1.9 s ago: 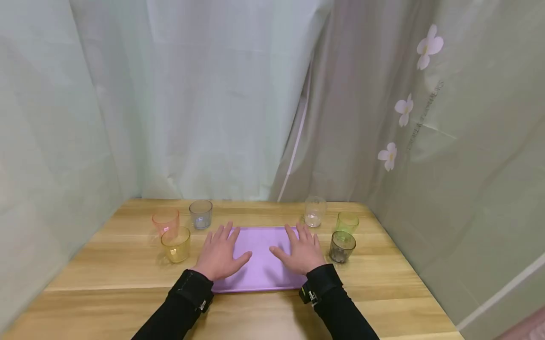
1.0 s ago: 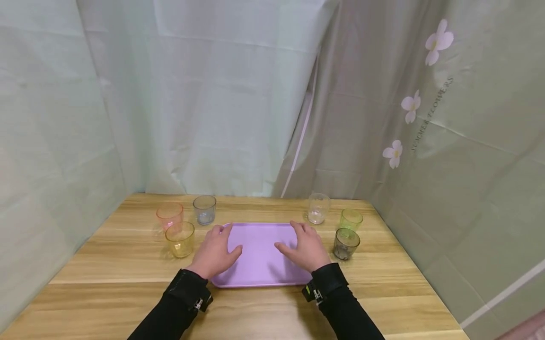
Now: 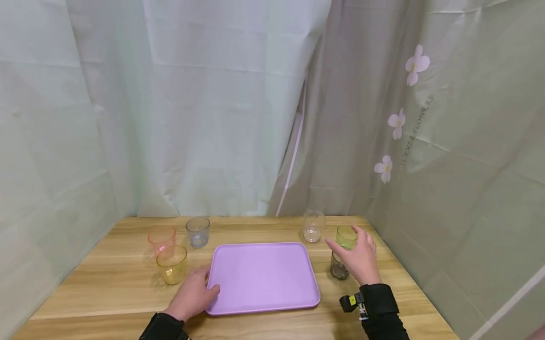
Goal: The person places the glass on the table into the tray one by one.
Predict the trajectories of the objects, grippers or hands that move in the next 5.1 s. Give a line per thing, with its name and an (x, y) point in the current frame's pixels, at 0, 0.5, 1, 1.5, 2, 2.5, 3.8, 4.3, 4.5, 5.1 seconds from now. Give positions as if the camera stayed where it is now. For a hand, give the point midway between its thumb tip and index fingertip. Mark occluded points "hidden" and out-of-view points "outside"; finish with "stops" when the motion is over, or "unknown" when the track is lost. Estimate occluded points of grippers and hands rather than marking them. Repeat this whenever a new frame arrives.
dark gray glass: (339, 267) (339, 267) (342, 260) (342, 260) (341, 259) (341, 257) (336, 244) (331, 239) (327, 237) (315, 232)
right hand: (332, 234) (341, 250) (335, 258) (331, 261) (331, 262) (331, 260) (326, 247) (321, 241) (317, 240) (306, 235)

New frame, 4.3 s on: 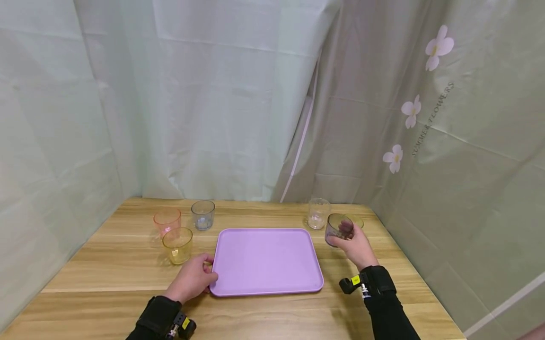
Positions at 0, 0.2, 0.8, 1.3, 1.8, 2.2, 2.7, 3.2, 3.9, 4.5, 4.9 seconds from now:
dark gray glass: (339, 230) (335, 228) (323, 223) (319, 221) (313, 220) (309, 218) (303, 217) (298, 216) (289, 216) (281, 216) (276, 216)
right hand: (326, 231) (322, 229) (311, 223) (306, 221) (301, 221) (297, 219) (291, 218) (285, 217) (277, 218) (269, 218) (264, 218)

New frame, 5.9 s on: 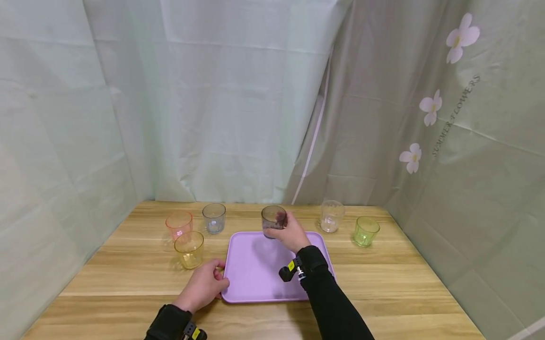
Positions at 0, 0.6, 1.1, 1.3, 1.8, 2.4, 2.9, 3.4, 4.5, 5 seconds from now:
dark gray glass: (273, 222) (269, 224) (264, 226) (263, 227) (257, 231) (252, 234) stops
right hand: (261, 224) (256, 227) (252, 229) (251, 230) (245, 233) (239, 236) (238, 238) (238, 239) (258, 227) (268, 222)

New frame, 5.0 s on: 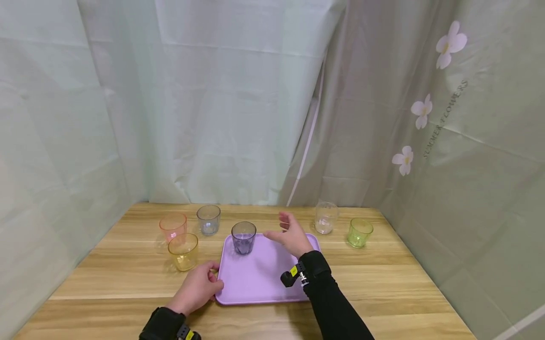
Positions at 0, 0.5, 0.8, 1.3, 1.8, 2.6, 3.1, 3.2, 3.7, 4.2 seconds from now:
right hand: (263, 223) (274, 218) (281, 215) (295, 209) (310, 206) (336, 206) (348, 206) (350, 206) (360, 210) (361, 218)

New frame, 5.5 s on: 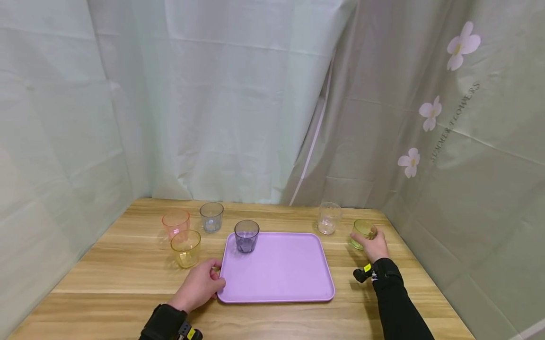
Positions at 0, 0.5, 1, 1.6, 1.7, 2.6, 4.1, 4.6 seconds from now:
green glass: (362, 234) (362, 233) (362, 233) (364, 232) (364, 231) (366, 225) (356, 212) (350, 209)
right hand: (356, 231) (354, 232) (353, 232) (355, 230) (355, 230) (358, 225) (350, 210) (343, 207)

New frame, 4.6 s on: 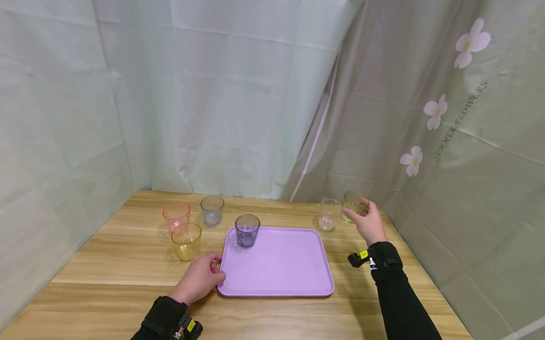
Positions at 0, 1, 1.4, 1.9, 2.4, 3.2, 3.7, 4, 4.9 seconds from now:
green glass: (353, 207) (342, 204) (336, 204) (331, 205) (326, 206) (316, 210) (311, 211) (307, 212) (293, 219)
right hand: (344, 204) (331, 201) (327, 202) (322, 202) (316, 204) (305, 208) (299, 209) (295, 211) (281, 220)

